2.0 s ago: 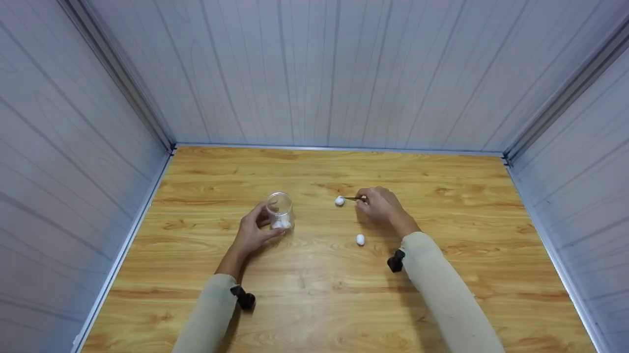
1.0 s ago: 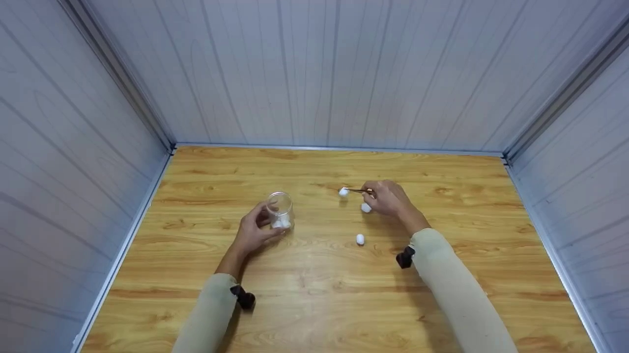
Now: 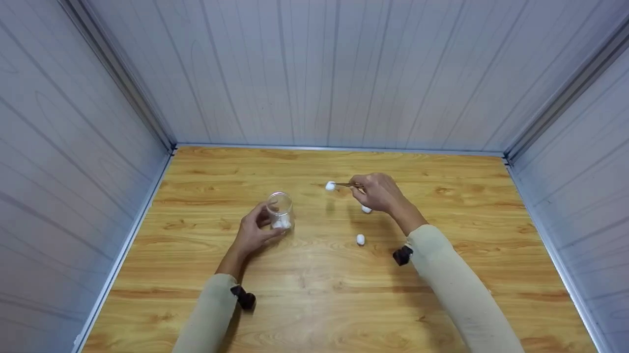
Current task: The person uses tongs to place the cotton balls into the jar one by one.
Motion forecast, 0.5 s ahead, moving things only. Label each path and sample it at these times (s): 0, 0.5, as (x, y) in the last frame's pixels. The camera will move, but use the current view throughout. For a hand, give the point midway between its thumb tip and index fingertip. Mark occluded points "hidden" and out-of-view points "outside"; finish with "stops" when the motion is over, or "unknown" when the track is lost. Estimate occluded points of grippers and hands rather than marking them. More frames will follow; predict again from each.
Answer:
white cotton ball: (330, 185) (317, 183)

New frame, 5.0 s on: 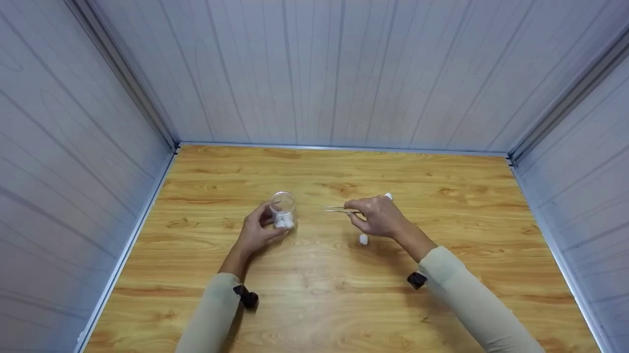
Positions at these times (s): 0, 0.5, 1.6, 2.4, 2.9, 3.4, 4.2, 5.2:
small metal tongs: (342, 210) (352, 212) (377, 234) (379, 236) (379, 237) (380, 237) (381, 229) (374, 212)
white cotton ball: (364, 239) (364, 239) (364, 239) (364, 239) (365, 240) (364, 240) (367, 232) (359, 214)
right hand: (343, 209) (354, 213) (375, 234) (379, 236) (379, 237) (379, 237) (382, 228) (375, 213)

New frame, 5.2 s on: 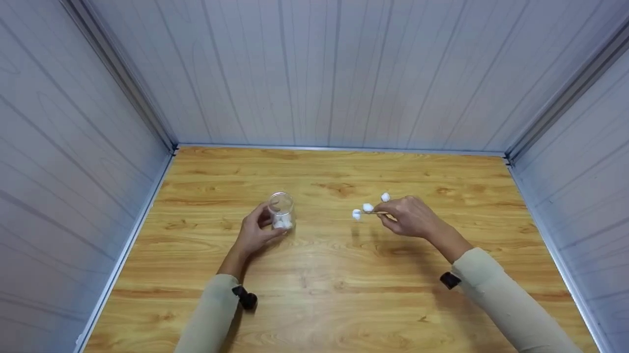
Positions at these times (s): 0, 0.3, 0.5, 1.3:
small metal tongs: (371, 212) (368, 207) (366, 203) (353, 197)
white cotton ball: (357, 214) (352, 208) (349, 204) (337, 198)
right hand: (372, 213) (369, 208) (367, 205) (355, 198)

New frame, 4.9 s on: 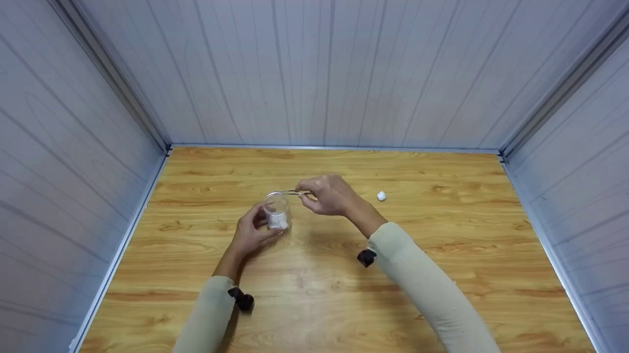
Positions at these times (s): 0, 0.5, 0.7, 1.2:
small metal tongs: (293, 192) (295, 191) (300, 190) (313, 189)
right hand: (295, 193) (298, 191) (302, 190) (313, 188)

